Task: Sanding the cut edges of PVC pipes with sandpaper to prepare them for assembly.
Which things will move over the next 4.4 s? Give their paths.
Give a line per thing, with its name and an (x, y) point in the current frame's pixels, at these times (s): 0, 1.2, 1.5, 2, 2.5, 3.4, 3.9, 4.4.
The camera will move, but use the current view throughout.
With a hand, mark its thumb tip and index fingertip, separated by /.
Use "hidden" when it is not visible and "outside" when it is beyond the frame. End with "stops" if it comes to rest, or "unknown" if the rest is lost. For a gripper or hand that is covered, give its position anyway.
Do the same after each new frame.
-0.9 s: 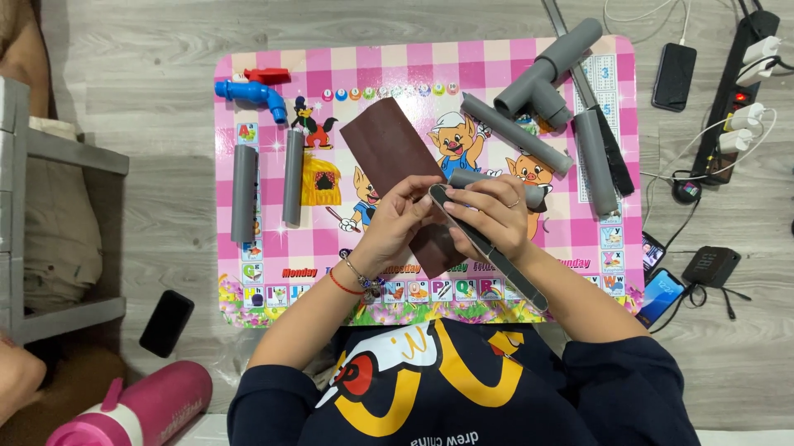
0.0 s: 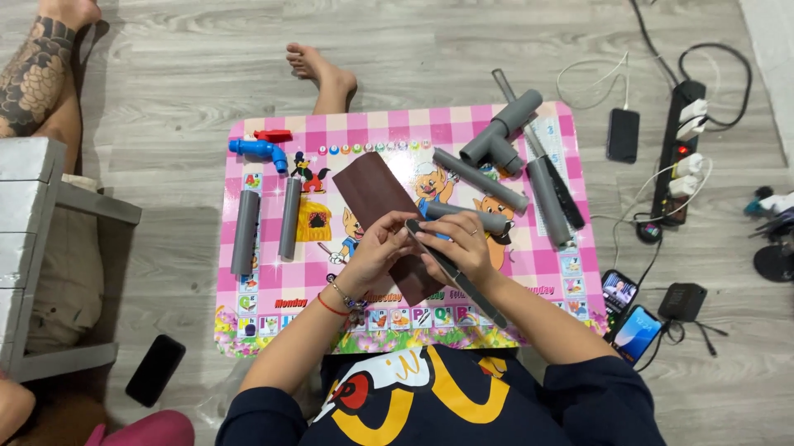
long dark sanding file: (457, 273) (459, 279) (454, 280) (516, 315) hidden hidden (721, 314) (663, 337)
short grey PVC pipe piece: (402, 230) (395, 222) (363, 228) (268, 282) (5, 191) (43, 299) (213, 275) (204, 278)
pink cartoon lap table: (407, 223) (407, 223) (407, 223) (407, 223) (407, 223) (407, 223) (427, 165) (432, 174)
left hand: (402, 229)/(413, 215) (386, 212)/(408, 210) (358, 214)/(362, 227) (276, 262)/(260, 288) outside outside/(21, 294) (230, 270)/(223, 267) (217, 272)/(213, 277)
right hand: (422, 254)/(415, 235) (423, 252)/(419, 233) (422, 255)/(416, 234) (492, 279)/(471, 253) (518, 404)/(516, 400) (527, 374)/(525, 378) (700, 279)/(691, 279) (669, 305)/(678, 307)

